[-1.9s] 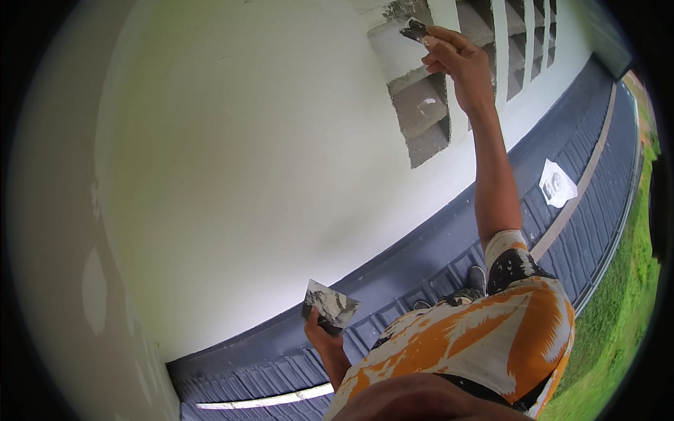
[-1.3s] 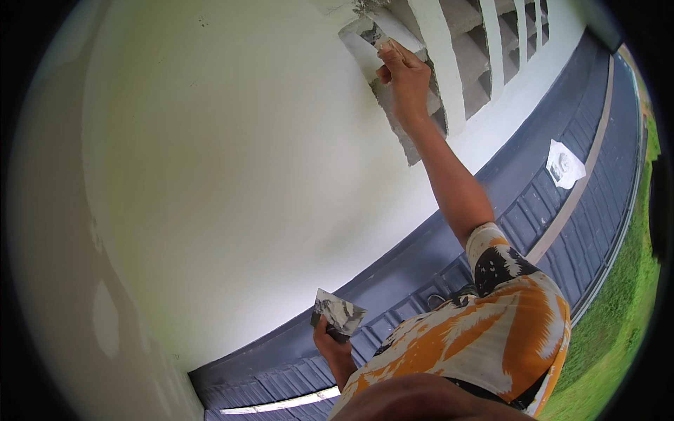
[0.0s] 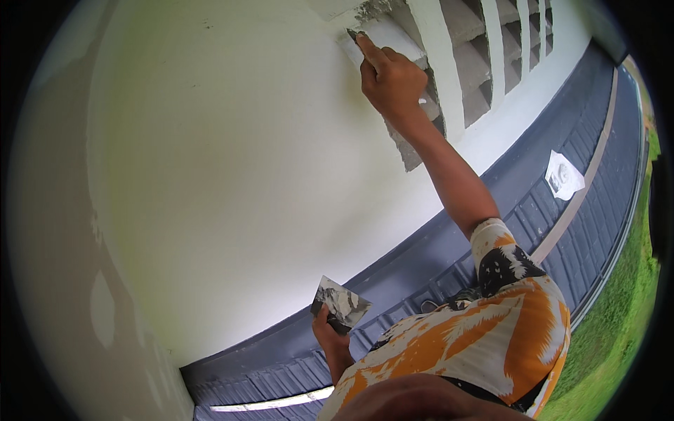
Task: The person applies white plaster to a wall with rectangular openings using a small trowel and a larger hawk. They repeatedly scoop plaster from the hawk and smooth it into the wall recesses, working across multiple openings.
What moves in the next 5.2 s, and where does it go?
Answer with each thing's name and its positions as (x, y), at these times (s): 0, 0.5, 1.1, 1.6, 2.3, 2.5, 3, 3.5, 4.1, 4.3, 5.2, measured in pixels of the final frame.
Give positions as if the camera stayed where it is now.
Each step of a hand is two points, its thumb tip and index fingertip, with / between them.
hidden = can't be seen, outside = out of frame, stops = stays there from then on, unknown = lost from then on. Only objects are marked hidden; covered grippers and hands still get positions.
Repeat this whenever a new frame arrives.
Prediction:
small narrow putty knife: (358, 41) (351, 72) (453, 143) (488, 150) (495, 152) (476, 62) (397, 34) (387, 26) (393, 7) (420, 2) (397, 2)
wide metal plaster hawk with black grip: (340, 304) (343, 303) (334, 235) (394, 143) (409, 134) (274, 104) (210, 77) (213, 77) (232, 79) stops
left hand: (324, 306)/(327, 296) (325, 306)/(328, 295) (308, 239)/(303, 223) (378, 141)/(365, 129) (380, 138)/(367, 128) (229, 132)/(228, 119) (187, 106)/(193, 97) (189, 100)/(194, 90) stops
right hand: (370, 60)/(359, 42) (366, 82)/(351, 69) (453, 165)/(449, 135) (499, 164)/(489, 139) (500, 153)/(487, 143) (484, 73)/(472, 64) (406, 50)/(398, 27) (393, 51)/(385, 20) (415, 3)/(389, 8) (443, 1)/(416, 2) outside/(395, 1)

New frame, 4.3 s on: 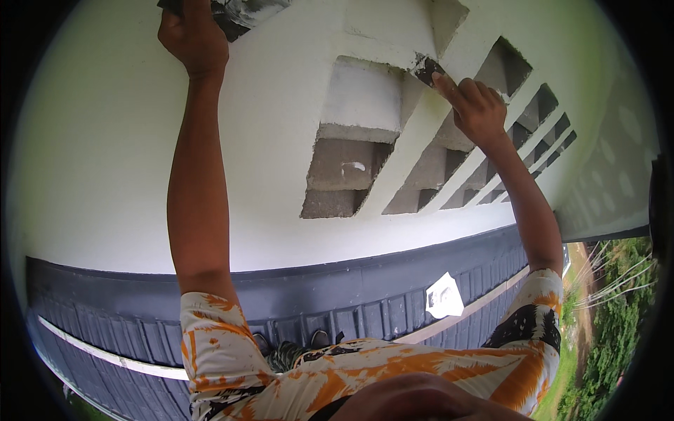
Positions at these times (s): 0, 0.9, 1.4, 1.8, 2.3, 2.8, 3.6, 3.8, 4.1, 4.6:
small narrow putty knife: (434, 76) (416, 62) (383, 58) (393, 68) (442, 75) (424, 129) (414, 146) (399, 195) (422, 193) (410, 207)
wide metal plaster hawk with black grip: (232, 11) (231, 10) (226, 1) outside outside (261, 78) (254, 221) (334, 195) (329, 183) (333, 180)
left hand: outside outside outside outside/(195, 4) outside/(190, 3) (218, 64)/(232, 52) (231, 213)/(238, 192) (299, 188)/(307, 172) (304, 172)/(305, 154) (311, 163)/(313, 151)
right hand: (453, 91)/(430, 73) (438, 74)/(415, 58) (414, 71)/(386, 57) (416, 77)/(394, 64) (462, 88)/(446, 72) (430, 146)/(417, 145) (428, 154)/(412, 146) (411, 214)/(403, 190) (440, 212)/(424, 197) (441, 209)/(416, 202)

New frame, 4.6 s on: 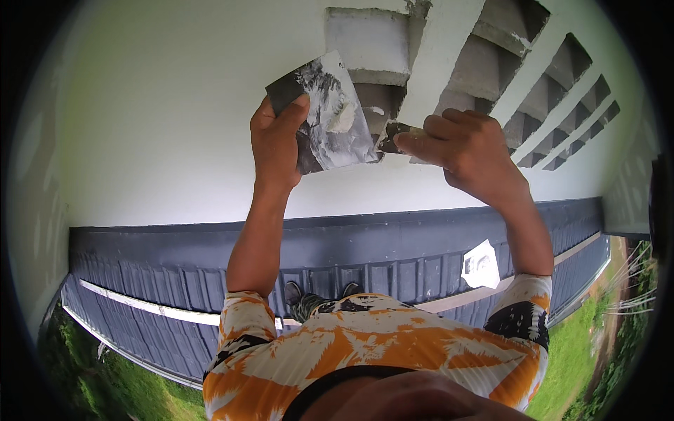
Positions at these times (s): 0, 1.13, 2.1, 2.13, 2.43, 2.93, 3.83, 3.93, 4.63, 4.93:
small narrow putty knife: (400, 140) (425, 115) (453, 28) (446, 27) (454, 21) (470, 28) (435, 51) (419, 47) (440, 19) (419, 20)
wide metal plaster hawk with black grip: (323, 114) (328, 93) outside outside outside outside (208, 64) (210, 112) (253, 221) (251, 211)
left hand: (299, 99)/(304, 89) (307, 79)/(307, 72) outside outside outside outside (179, 57)/(195, 39) (186, 104)/(201, 85) (235, 217)/(241, 205) (234, 206)/(239, 194)
right hand: (439, 145)/(404, 133) (464, 135)/(428, 116) (483, 43)/(449, 28) (479, 44)/(444, 30) (487, 39)/(451, 21) (487, 47)/(470, 23) (424, 54)/(432, 46) (416, 59)/(425, 42) (468, 39)/(449, 20) (448, 39)/(421, 20)

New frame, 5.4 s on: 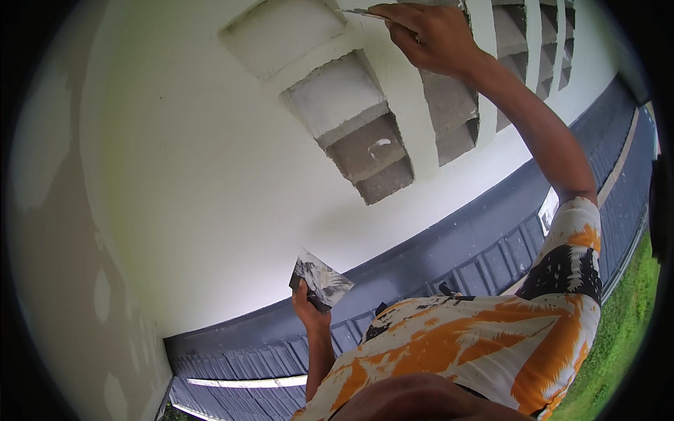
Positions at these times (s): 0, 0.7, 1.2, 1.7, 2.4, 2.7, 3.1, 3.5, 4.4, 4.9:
small narrow putty knife: (371, 14) (324, 18) (393, 43) (353, 82) (351, 83) (340, 94) (346, 62) (350, 157) (356, 216) (344, 210)
wide metal plaster hawk with black grip: (319, 280) (322, 280) (324, 283) (325, 284) (321, 282) (320, 280) (321, 279) (311, 276) (301, 211) (309, 209)
left hand: (303, 281)/(304, 270) (304, 280)/(308, 270) (307, 283)/(312, 272) (307, 283)/(314, 275) (303, 281)/(310, 271) (302, 280)/(308, 269) (304, 280)/(309, 268) (296, 275)/(301, 264) (285, 204)/(287, 197) (284, 211)/(290, 201)
right hand: (398, 29)/(372, 5) (343, 35)/(341, 42) (403, 54)/(397, 55) (350, 92)/(341, 88) (344, 92)/(334, 93) (341, 104)/(340, 93) (337, 81)/(349, 59) (355, 167)/(347, 152) (392, 210)/(361, 213) (366, 210)/(343, 203)

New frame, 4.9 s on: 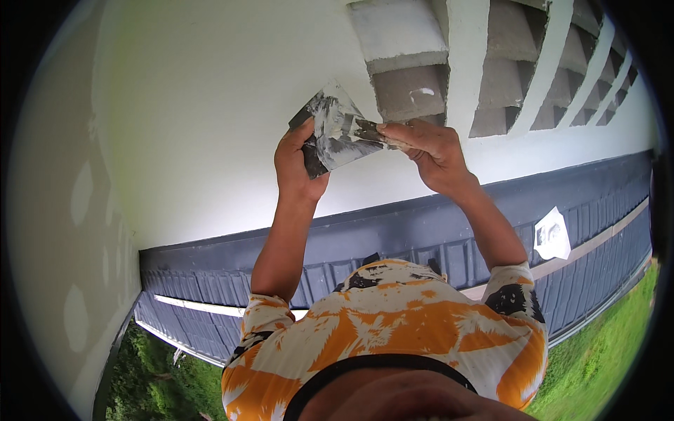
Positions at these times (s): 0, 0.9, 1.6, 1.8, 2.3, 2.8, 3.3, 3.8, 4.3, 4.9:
small narrow putty knife: (379, 135) (425, 58) (393, 15) (415, 2) (418, 12) (390, 15) (385, 14) (403, 6) (422, 30) (422, 21)
wide metal plaster hawk with black grip: (333, 127) (237, 28) outside outside outside outside outside outside outside outside
left hand: (303, 122)/(312, 113) (199, 18)/(212, 5) outside outside outside outside outside outside outside outside
right hand: (402, 144)/(384, 126) (443, 68)/(439, 73) (411, 19)/(410, 23) (426, 7)/(428, 11) (421, 21)/(419, 24) (402, 18)/(405, 21) (397, 19)/(397, 22) (417, 15)/(415, 18) (415, 37)/(404, 39) (409, 26)/(403, 39)

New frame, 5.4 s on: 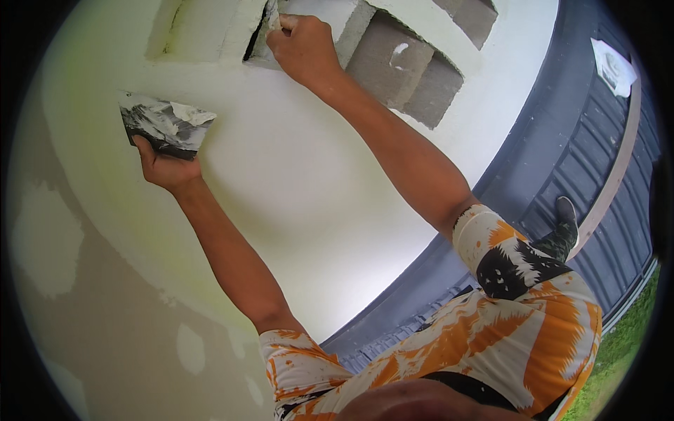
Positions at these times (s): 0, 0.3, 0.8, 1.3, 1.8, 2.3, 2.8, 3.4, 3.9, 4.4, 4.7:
small narrow putty knife: (274, 18) (283, 19) (306, 6) (264, 59) (276, 24) (273, 18) (264, 37) (252, 32) (255, 20) (243, 39) (258, 42)
wide metal plaster hawk with black grip: (166, 124) (166, 124) (168, 120) (168, 117) (156, 128) (155, 131) (152, 133) (152, 130) (150, 130) (153, 135) (155, 134)
right hand: (277, 37)/(289, 50) (284, 41)/(295, 55) (309, 13)/(306, 4) (280, 62)/(265, 48) (290, 11)/(296, 14) (288, 0)/(291, 3) (277, 20)/(278, 23) (261, 10)/(268, 11) outside/(271, 0) (250, 12)/(250, 15) (262, 25)/(269, 26)

